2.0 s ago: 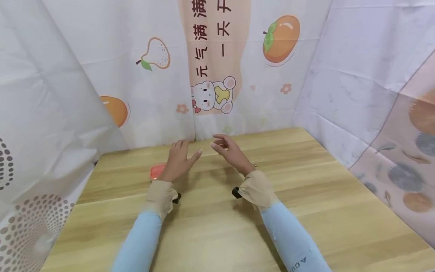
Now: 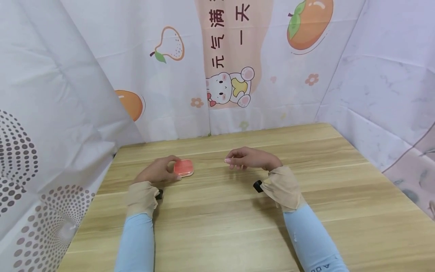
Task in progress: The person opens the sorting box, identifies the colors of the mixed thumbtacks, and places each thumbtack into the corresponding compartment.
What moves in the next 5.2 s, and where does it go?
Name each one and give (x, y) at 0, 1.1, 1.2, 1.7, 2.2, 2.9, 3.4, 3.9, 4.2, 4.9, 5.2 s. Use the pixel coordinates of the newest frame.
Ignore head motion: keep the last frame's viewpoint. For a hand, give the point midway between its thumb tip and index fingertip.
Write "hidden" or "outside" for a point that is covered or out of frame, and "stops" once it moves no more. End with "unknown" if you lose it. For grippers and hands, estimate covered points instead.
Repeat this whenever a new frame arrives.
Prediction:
orange sorting box with clear hinged lid: (184, 168) (227, 179) (227, 179) (224, 178) stops
left hand: (183, 171) (227, 185) (226, 185) (223, 185) stops
right hand: (230, 162) (236, 181) (235, 181) (232, 180) (233, 179) (235, 179) (235, 179) (234, 178) (234, 176) (234, 171) (234, 167)

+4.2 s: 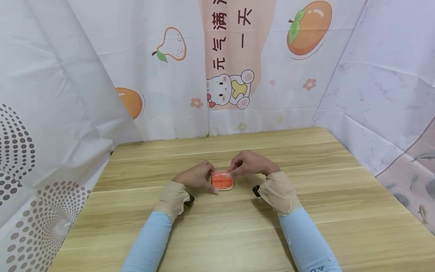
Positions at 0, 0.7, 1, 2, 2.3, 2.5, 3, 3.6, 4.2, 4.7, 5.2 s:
right hand: (233, 176) (233, 172) (232, 168) (233, 161) (233, 160) (236, 158) (254, 156) (272, 162) (276, 165) stops

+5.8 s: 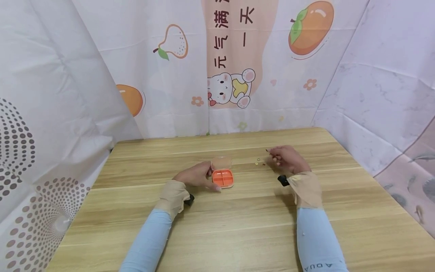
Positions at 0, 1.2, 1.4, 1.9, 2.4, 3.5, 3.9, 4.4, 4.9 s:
dark thumbtack: (266, 150) (264, 150) (261, 152) (261, 155) (256, 158) (250, 161) (248, 161) (246, 163) (243, 164)
right hand: (273, 152) (270, 150) (268, 152) (268, 155) (261, 158) (255, 161) (253, 162) (251, 162) (248, 164)

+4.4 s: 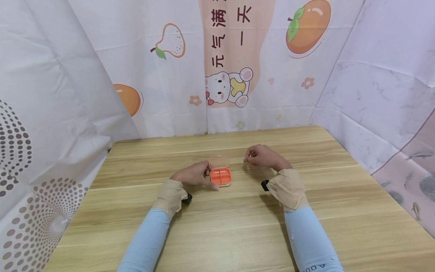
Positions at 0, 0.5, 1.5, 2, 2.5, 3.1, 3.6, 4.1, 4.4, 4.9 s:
dark thumbtack: (244, 162) (241, 163) (236, 166) (234, 166) (231, 167) (228, 170) (224, 172) (220, 175) (218, 177) hidden
right hand: (250, 161) (246, 163) (240, 166) (239, 166) (236, 168) (233, 171) (230, 173) (225, 176) (223, 178) (221, 179)

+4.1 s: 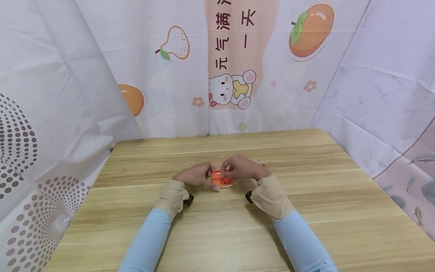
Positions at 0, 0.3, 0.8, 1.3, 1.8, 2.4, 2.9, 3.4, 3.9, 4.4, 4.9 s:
right hand: (227, 178) (225, 179) (223, 180) (222, 181) (221, 184) (220, 183) (227, 176) (237, 169) (250, 164) (257, 162) (266, 163)

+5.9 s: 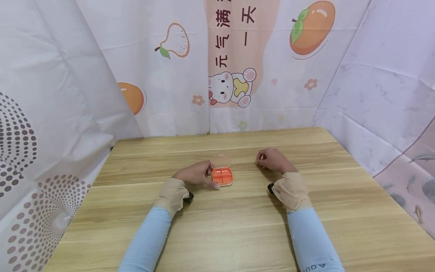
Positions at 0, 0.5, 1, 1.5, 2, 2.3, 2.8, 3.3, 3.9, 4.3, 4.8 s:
yellow thumbtack: (257, 162) (257, 162) (263, 149) (274, 141) (265, 149) (262, 152) (259, 155) (254, 157) (248, 159) (245, 160) (240, 162)
right hand: (261, 163) (262, 163) (268, 151) (279, 143) (271, 150) (268, 152) (265, 155) (259, 157) (254, 160) (250, 161) (246, 163)

